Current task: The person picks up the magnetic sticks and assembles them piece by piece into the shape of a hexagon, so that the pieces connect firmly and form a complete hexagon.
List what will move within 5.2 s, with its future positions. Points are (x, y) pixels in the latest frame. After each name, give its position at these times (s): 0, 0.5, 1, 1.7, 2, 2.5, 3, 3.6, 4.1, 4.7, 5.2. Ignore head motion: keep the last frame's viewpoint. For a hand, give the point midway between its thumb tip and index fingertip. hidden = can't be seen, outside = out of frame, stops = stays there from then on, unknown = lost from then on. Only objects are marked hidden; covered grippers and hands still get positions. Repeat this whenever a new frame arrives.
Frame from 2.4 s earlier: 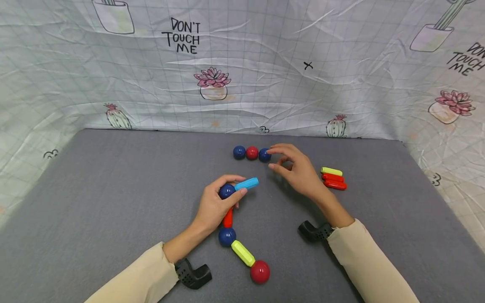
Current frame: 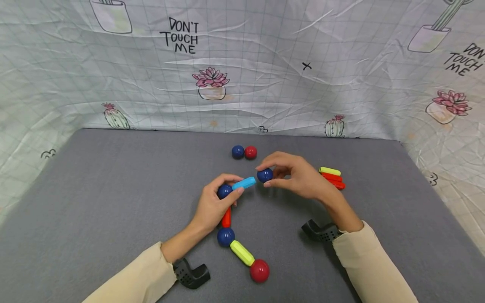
blue magnetic ball: (264, 174) (263, 178) (256, 178) (251, 178) stops
red magnetic stick: (338, 184) (338, 184) (338, 184) (338, 184) (338, 184) (338, 184) (329, 182) (331, 182) (335, 186) (325, 179) (288, 177)
right hand: (261, 178) (257, 181) (252, 181) (261, 178) (295, 176) (326, 178) (331, 182) (331, 184) (330, 187) (319, 182) (282, 178)

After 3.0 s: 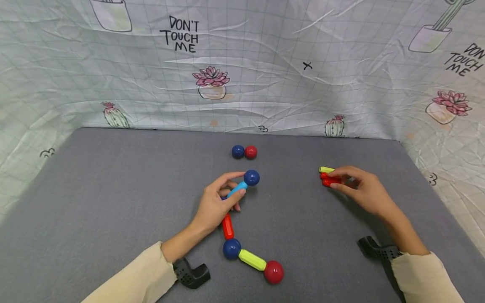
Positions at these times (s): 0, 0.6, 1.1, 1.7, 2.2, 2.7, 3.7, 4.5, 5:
magnetic stick and ball assembly: (227, 227) (228, 227) (228, 228) (229, 227) (228, 227) (228, 227) (232, 244) stops
blue magnetic ball: (252, 178) (252, 177) (252, 178) (252, 178) (252, 178) (252, 178) (238, 185) (233, 183) (233, 183)
red magnetic stick: (330, 182) (332, 182) (336, 186) (326, 179) (289, 177) (274, 179) (258, 178) (251, 174) (249, 174)
red magnetic ball: (251, 152) (251, 152) (251, 152) (251, 152) (251, 152) (251, 152) (251, 152) (250, 153) (263, 164)
right hand: (331, 182) (331, 183) (330, 187) (320, 181) (283, 178) (267, 179) (249, 180) (248, 157) (255, 168)

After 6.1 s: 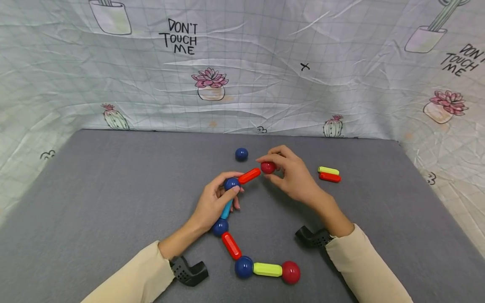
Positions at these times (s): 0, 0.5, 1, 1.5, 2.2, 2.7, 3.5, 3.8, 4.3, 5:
magnetic stick and ball assembly: (231, 246) (232, 246) (232, 249) (230, 253) stops
blue magnetic ball: (232, 184) (233, 184) (233, 187) (228, 192) (226, 191) stops
red magnetic stick: (249, 176) (250, 177) (250, 179) (246, 182) stops
red magnetic ball: (268, 167) (266, 169) (265, 172) (262, 174) (263, 176) (262, 176) stops
red magnetic stick: (330, 178) (330, 178) (330, 178) (330, 178) (330, 178) (330, 178) (330, 176) (329, 177) (306, 174) (279, 178)
right hand: (261, 170) (259, 172) (258, 173) (253, 177) (274, 176) (314, 174) (334, 179) (331, 181) (310, 178) (282, 181)

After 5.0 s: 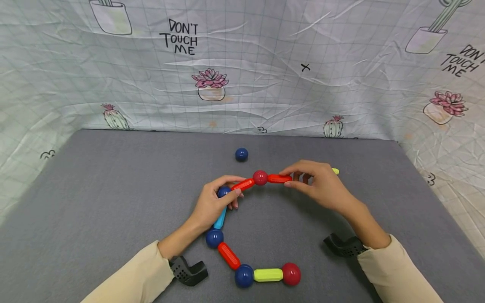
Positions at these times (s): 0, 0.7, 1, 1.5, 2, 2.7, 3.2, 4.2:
magnetic stick and ball assembly: (229, 256) (228, 255) (228, 261) (226, 269) (227, 272) (227, 277) (228, 277) (228, 281)
blue magnetic ball: (224, 193) (222, 191) (219, 201) (206, 209) (205, 213) (204, 217) (203, 217) (200, 222)
red magnetic stick: (243, 185) (240, 183) (236, 188) (221, 196) (217, 200) (216, 201) (215, 202) (211, 206)
red magnetic ball: (260, 178) (257, 175) (250, 178) (236, 180) (233, 181) (229, 183) (229, 184) (223, 184)
red magnetic stick: (280, 178) (276, 174) (269, 176) (254, 175) (251, 175) (246, 176) (245, 176) (240, 178)
blue magnetic ball: (241, 155) (241, 155) (241, 155) (241, 155) (241, 155) (241, 155) (261, 167) (260, 172)
left hand: (241, 186) (240, 184) (236, 181) stops
right hand: (282, 182) (280, 176) (272, 176) (256, 176) (253, 157) (242, 155) (253, 171) (254, 175)

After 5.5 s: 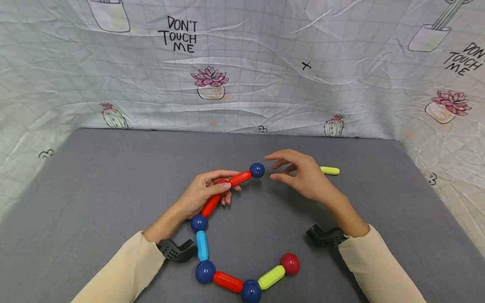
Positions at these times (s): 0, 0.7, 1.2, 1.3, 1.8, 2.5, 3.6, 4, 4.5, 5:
red magnetic stick: (240, 178) (240, 179) (240, 181) (240, 181) (240, 182) (241, 182) (241, 182) (241, 183) (241, 185) (243, 190)
blue magnetic ball: (257, 170) (258, 171) (259, 174) (258, 175) (258, 176) (259, 177) (259, 177) (259, 178) (260, 183) (262, 192)
yellow-green magnetic stick: (330, 170) (330, 170) (329, 170) (329, 170) (328, 170) (307, 165) (282, 182) (279, 183) (277, 191) (277, 203)
right hand: (268, 169) (321, 168) (326, 171) (327, 171) (326, 171) (306, 167) (280, 184) (277, 185) (276, 189) (275, 199)

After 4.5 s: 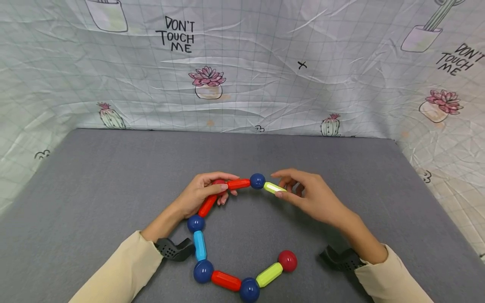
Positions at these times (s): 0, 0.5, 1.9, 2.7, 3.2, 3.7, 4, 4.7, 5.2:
magnetic stick and ball assembly: (227, 281) (227, 281) (234, 278) (278, 241) (279, 238) (283, 236) stops
blue magnetic ball: (196, 223) (196, 224) (194, 227) (219, 250) (221, 258) (227, 254) (228, 250) stops
red magnetic stick: (207, 206) (206, 209) (207, 218) (219, 225) (217, 233) (218, 233) (217, 230) stops
red magnetic ball: (219, 183) (220, 187) (226, 198) (222, 205) hidden hidden hidden (215, 204) hidden
red magnetic stick: (239, 183) (241, 189) (245, 207) (238, 194) (231, 199) (227, 199) stops
blue magnetic ball: (257, 181) (259, 190) (263, 216) (251, 188) (243, 190) (241, 190) (239, 188) (240, 186) (241, 184)
yellow-green magnetic stick: (274, 189) (273, 200) (274, 231) (267, 189) (260, 188) (259, 188) stops
left hand: (231, 183) (233, 187) (238, 204) (237, 193) (232, 201) (220, 208) (215, 205) (224, 204) (225, 203)
right hand: (273, 187) (272, 197) (269, 216) (265, 182) (282, 201) (279, 215) stops

